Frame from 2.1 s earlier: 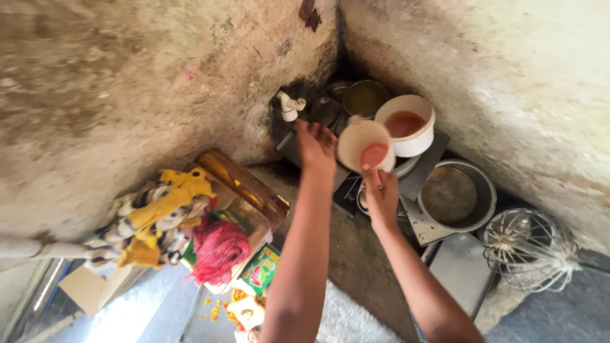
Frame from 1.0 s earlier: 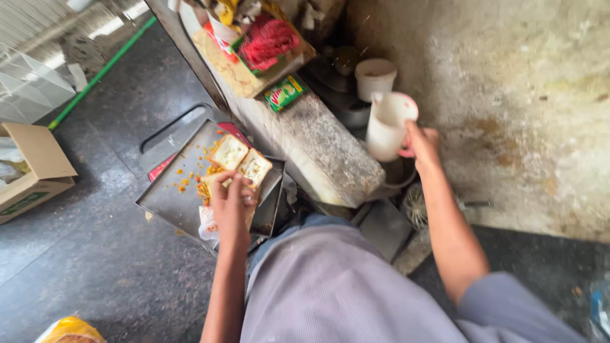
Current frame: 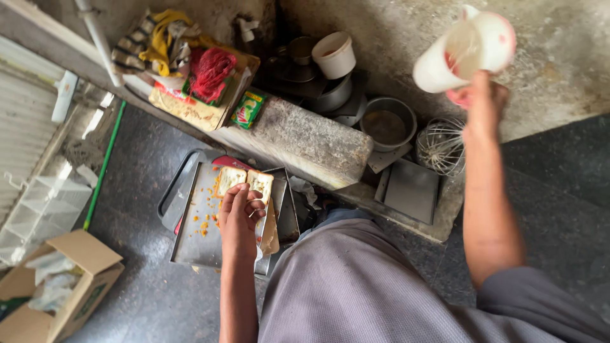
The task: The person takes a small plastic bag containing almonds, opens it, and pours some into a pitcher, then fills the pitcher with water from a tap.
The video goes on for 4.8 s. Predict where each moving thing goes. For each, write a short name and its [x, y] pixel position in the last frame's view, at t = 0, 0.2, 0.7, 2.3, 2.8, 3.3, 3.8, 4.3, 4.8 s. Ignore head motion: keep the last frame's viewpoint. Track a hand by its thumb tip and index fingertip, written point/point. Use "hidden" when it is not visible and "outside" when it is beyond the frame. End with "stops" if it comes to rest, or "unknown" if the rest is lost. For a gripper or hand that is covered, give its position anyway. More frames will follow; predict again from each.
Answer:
white plastic pitcher with red handle: [463, 55] [425, 78] [419, 38] [354, 33] [360, 22] [307, 27] [295, 31] [288, 7] outside
white plastic tap: [247, 30] [247, 30] [247, 30] [247, 30] [247, 30] [247, 30] [249, 44] stops
left hand: [244, 188]/[247, 187] [251, 179]/[254, 177] [236, 196]/[239, 194] [230, 221]/[231, 219] [261, 87]/[258, 79] [261, 44]/[267, 50] [241, 54]/[251, 51] [253, 51]/[255, 48] [252, 54]/[255, 51]
right hand: [479, 75]/[464, 92] [448, 75]/[442, 92] [449, 39]/[441, 62] [386, 45]/[392, 33] [373, 27]/[386, 40] [316, 30]/[322, 45] [304, 32]/[308, 42] [295, 13]/[304, 19] outside

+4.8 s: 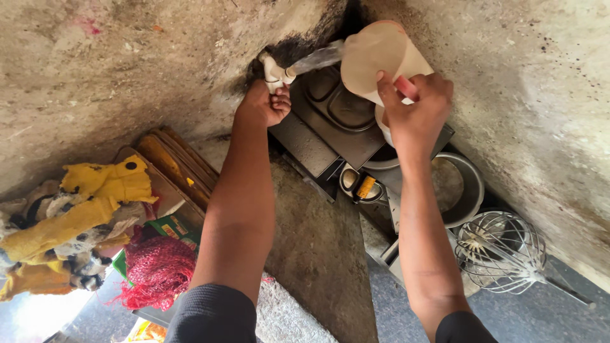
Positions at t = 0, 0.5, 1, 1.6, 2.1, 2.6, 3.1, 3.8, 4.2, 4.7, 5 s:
white plastic pitcher with red handle: [383, 63] [378, 56] [364, 55] [360, 112] [383, 265] outside outside outside stops
small clear plastic bag of almonds: [203, 328] [203, 328] [203, 328] [203, 328] [203, 328] [203, 328] [210, 322] outside outside outside outside
white plastic tap: [274, 73] [275, 74] [277, 74] [287, 70] [263, 88] stops
left hand: [277, 85]/[281, 87] [276, 83]/[280, 87] [276, 83]/[283, 87] [270, 76]/[283, 73] [308, 283]/[329, 263] outside [192, 330]/[196, 327] outside outside outside outside
right hand: [380, 79]/[399, 90] [375, 70]/[396, 76] [366, 65]/[390, 74] [371, 133]/[388, 145] [419, 279]/[421, 289] outside outside outside outside outside outside

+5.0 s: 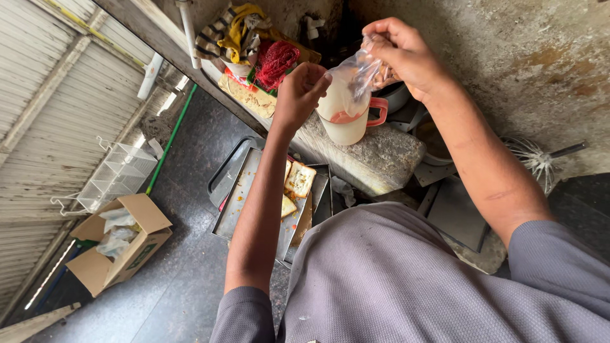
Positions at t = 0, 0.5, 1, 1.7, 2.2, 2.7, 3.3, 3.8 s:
small clear plastic bag of almonds: [356, 78] [346, 86] [345, 109] [350, 97] [350, 86] [348, 88] [341, 97] [341, 83]
left hand: [329, 76]/[325, 76] [319, 86]/[315, 83] [331, 93]/[329, 85] [355, 82]/[352, 75] [350, 57]/[345, 52] [333, 78]/[324, 78] [322, 97]/[315, 88] [253, 216]/[249, 209]
right hand: [371, 45]/[367, 35] [359, 45]/[351, 41] [361, 42]/[355, 39] [419, 76]/[416, 74] [361, 85]/[375, 70] [378, 62]/[377, 60] [373, 72]/[374, 68] [381, 93]/[393, 89]

